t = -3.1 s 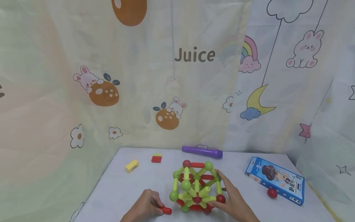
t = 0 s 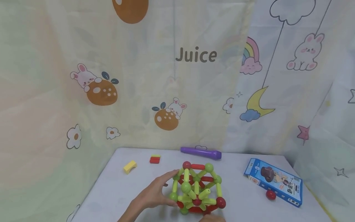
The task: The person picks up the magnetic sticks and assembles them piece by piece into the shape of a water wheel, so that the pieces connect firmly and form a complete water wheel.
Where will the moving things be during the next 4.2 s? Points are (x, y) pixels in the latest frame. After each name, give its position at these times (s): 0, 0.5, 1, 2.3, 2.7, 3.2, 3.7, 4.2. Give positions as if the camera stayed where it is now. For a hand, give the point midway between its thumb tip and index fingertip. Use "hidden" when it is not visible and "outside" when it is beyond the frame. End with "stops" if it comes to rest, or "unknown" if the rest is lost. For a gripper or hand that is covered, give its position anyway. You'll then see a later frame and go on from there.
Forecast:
dark red magnetic ball: (271, 195) (271, 195) (271, 195) (271, 195) (271, 195) (270, 195) (269, 196) (263, 195)

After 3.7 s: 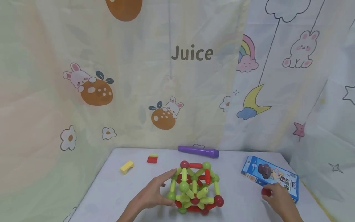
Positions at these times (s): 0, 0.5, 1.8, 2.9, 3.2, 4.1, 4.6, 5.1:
dark red magnetic ball: (266, 193) (260, 192) (211, 188) (208, 187) (210, 189) stops
red magnetic stick: (152, 162) (152, 162) (152, 162) (152, 162) (152, 162) (152, 162) (152, 162) (154, 170)
right hand: (267, 198) (262, 196) (212, 188) (208, 186) (209, 186) (219, 193) (218, 195) (217, 196)

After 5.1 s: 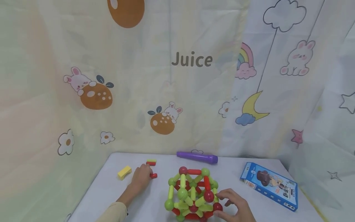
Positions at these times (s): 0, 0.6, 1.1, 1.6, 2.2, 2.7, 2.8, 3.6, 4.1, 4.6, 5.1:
red magnetic stick: (153, 176) (169, 191) (173, 198) (173, 201) (174, 200) (174, 200) (174, 200) (174, 200) (174, 200) (174, 200) hidden
red magnetic stick: (151, 164) (151, 164) (151, 164) (151, 164) (151, 164) (152, 164) (152, 164) (161, 177) (174, 181) (193, 188) (198, 195)
left hand: (152, 179) (170, 195) (177, 200) (178, 202) (151, 166) (147, 166) (148, 167) (159, 180) (171, 183) (189, 190) (193, 196)

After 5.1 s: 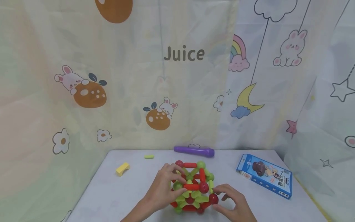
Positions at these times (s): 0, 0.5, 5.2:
left hand: (189, 190) (186, 184) (173, 186)

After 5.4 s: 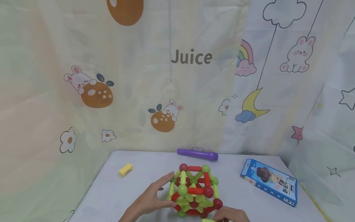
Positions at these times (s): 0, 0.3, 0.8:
lime green magnetic stick: (209, 220) (221, 204) (219, 198)
right hand: outside (225, 208) (221, 202)

